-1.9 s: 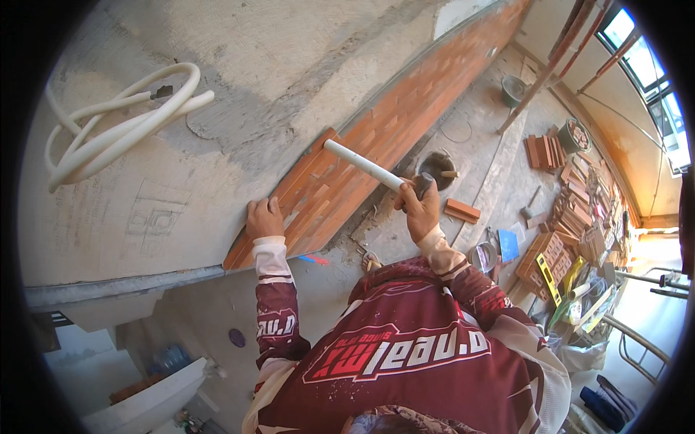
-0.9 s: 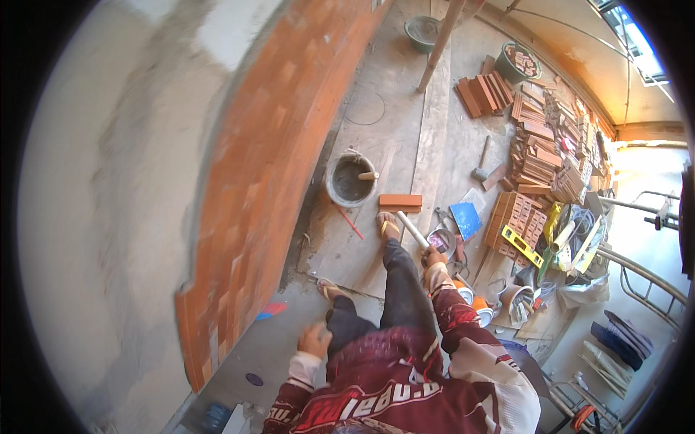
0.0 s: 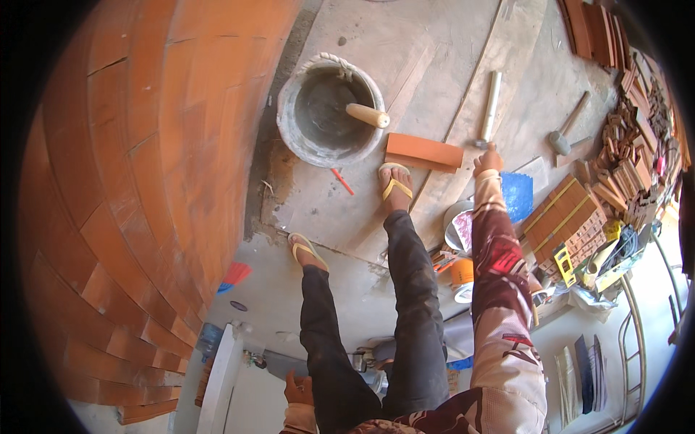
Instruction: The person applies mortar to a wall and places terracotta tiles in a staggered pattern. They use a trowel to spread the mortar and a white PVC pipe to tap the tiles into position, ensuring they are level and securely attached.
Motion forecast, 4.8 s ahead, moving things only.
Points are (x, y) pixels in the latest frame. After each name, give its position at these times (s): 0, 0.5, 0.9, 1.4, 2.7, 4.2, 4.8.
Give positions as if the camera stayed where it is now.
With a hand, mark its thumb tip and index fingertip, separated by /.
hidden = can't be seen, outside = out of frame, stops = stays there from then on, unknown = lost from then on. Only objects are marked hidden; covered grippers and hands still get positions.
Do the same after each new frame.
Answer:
trowel with wooden handle: (351, 110) (342, 112) (365, 174) (339, 211) (179, 408) (136, 397) (268, 427)
left hand: (308, 377)/(293, 368) (319, 383)/(302, 372) (319, 376)/(305, 363) (312, 375)/(302, 366) (304, 340)/(310, 338) (297, 340)/(303, 340) (284, 334)/(285, 330)
right hand: (489, 140)/(488, 144) (343, 118)/(356, 116) (382, 198)/(381, 183) (375, 266)/(386, 244) (206, 429)/(193, 424) outside outside

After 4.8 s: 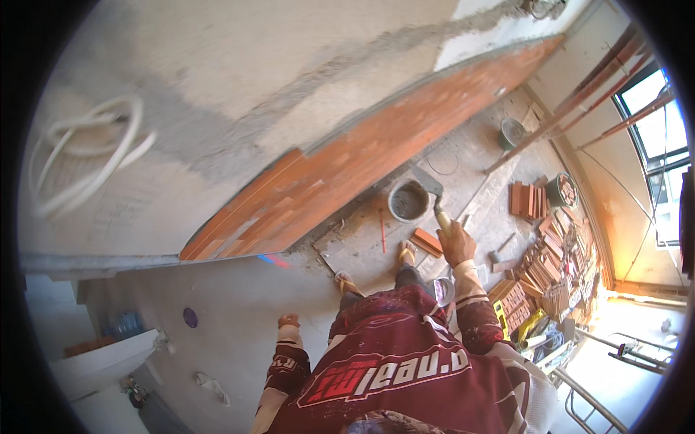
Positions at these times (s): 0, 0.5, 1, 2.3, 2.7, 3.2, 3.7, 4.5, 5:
trowel with wooden handle: (438, 204) (420, 230) (407, 226) (411, 213) stops
long terracotta tile: (429, 241) (429, 241) (429, 241) (412, 219) (389, 182) (367, 152) (349, 140) (344, 133) (343, 134)
left hand: (296, 315)/(295, 317) (352, 313)/(347, 311) (351, 331)/(345, 331) (409, 248)/(394, 231) (372, 205)/(357, 199) (334, 173)/(333, 174) (320, 164)/(317, 161) (308, 164)/(309, 164) (307, 162)/(309, 162)
right hand: (439, 232)/(451, 224) (421, 232)/(423, 237) (423, 238)/(420, 244) (417, 215)/(414, 215) (421, 151)/(416, 151) (387, 134)/(388, 130) (377, 119)/(375, 111) stops

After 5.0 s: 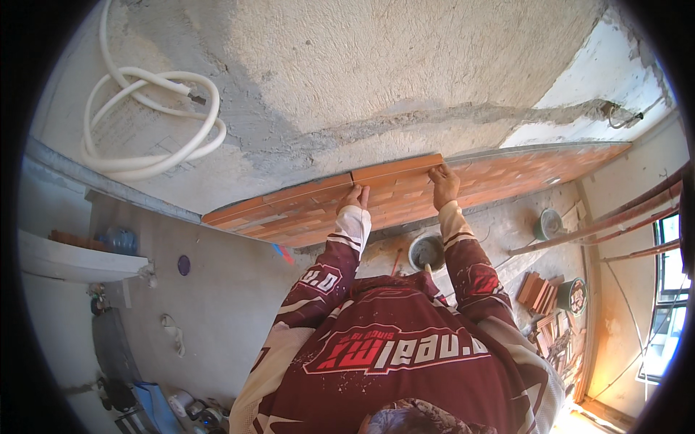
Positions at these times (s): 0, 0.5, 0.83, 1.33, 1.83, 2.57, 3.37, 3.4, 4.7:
long terracotta tile: (397, 169) (395, 170) (395, 171) (395, 172) (391, 174) (382, 170) (389, 171) stops
left hand: (355, 186)/(356, 185) (355, 186)/(356, 185) (354, 188)/(355, 186) (355, 188)/(354, 187) (359, 196)/(358, 191) (348, 187)/(350, 188) (354, 192)/(352, 190) (350, 192)/(347, 189) (346, 179)/(350, 172)

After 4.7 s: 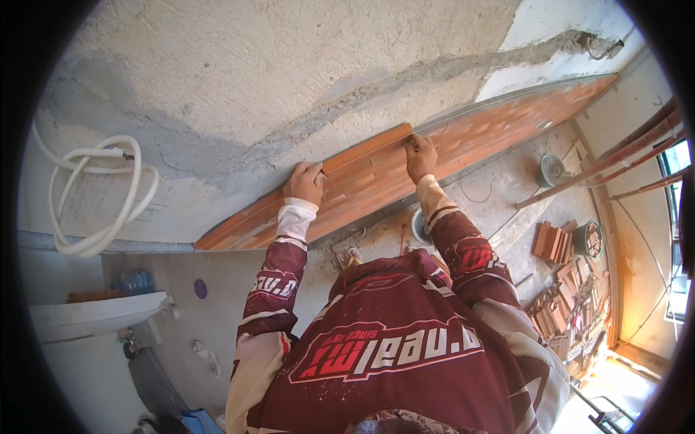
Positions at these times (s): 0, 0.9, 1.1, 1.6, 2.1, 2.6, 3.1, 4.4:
long terracotta tile: (367, 150) (367, 150) (367, 149) (377, 147) (381, 145) (383, 147) (379, 147) (388, 211)
left hand: (318, 174)/(320, 166) (319, 179)/(319, 165) (321, 182)/(317, 167) (315, 217)/(307, 207) (310, 229)/(301, 221) (312, 235)/(305, 228) (322, 234)/(315, 227) (387, 207)/(387, 199)
right hand: (408, 143)/(411, 133) (408, 144)/(410, 133) (409, 143)/(410, 133) (410, 141)/(412, 136) (413, 139)/(415, 134) (416, 140)/(419, 130) (420, 142)/(419, 135) (426, 210)/(417, 210)

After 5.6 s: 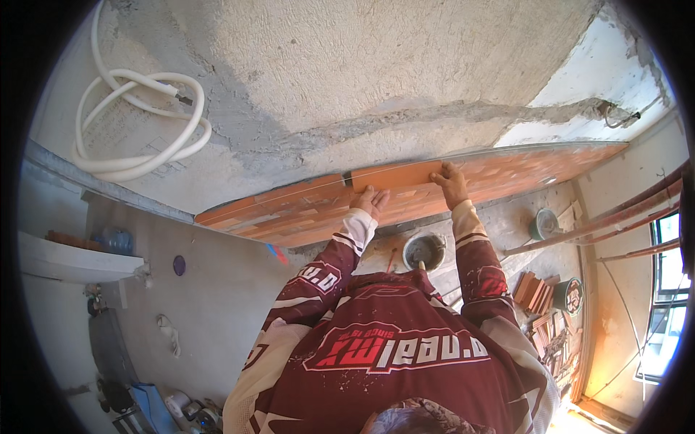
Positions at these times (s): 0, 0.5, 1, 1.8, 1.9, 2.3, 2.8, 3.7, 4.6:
left hand: (368, 185)/(373, 186) (359, 183)/(365, 183) (356, 182)/(361, 185) (338, 186)/(338, 172) stops

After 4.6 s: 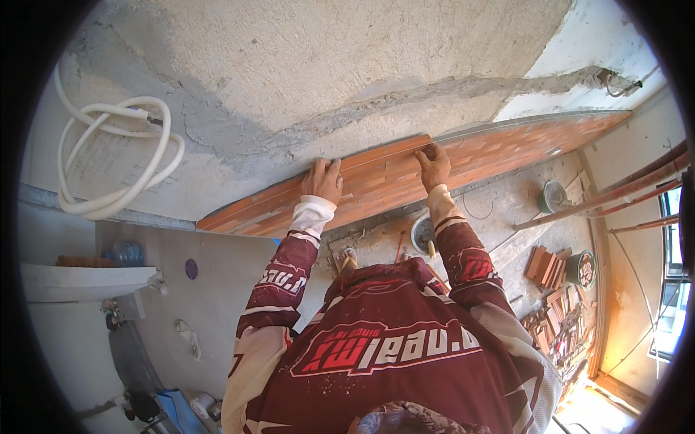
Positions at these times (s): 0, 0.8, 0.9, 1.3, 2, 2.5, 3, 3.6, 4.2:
long terracotta tile: (386, 152) (391, 153) (390, 153) (394, 153) (392, 153) (393, 154) (394, 155) (412, 201) (402, 265)
left hand: (337, 178)/(337, 163) (302, 210)/(292, 204) (298, 208)/(292, 204) (290, 202)/(291, 198) (285, 206)/(289, 203) (299, 232)/(304, 229) (306, 237)/(311, 236) (337, 234)/(351, 248) (363, 253)/(369, 264)
right hand: (417, 152)/(426, 145) (420, 152)/(427, 145) (420, 152)/(427, 146) (421, 152)/(428, 147) (424, 150)/(427, 145) (429, 149)/(431, 145) (433, 153)/(433, 146) (458, 193)/(453, 190) (444, 265)/(447, 253)

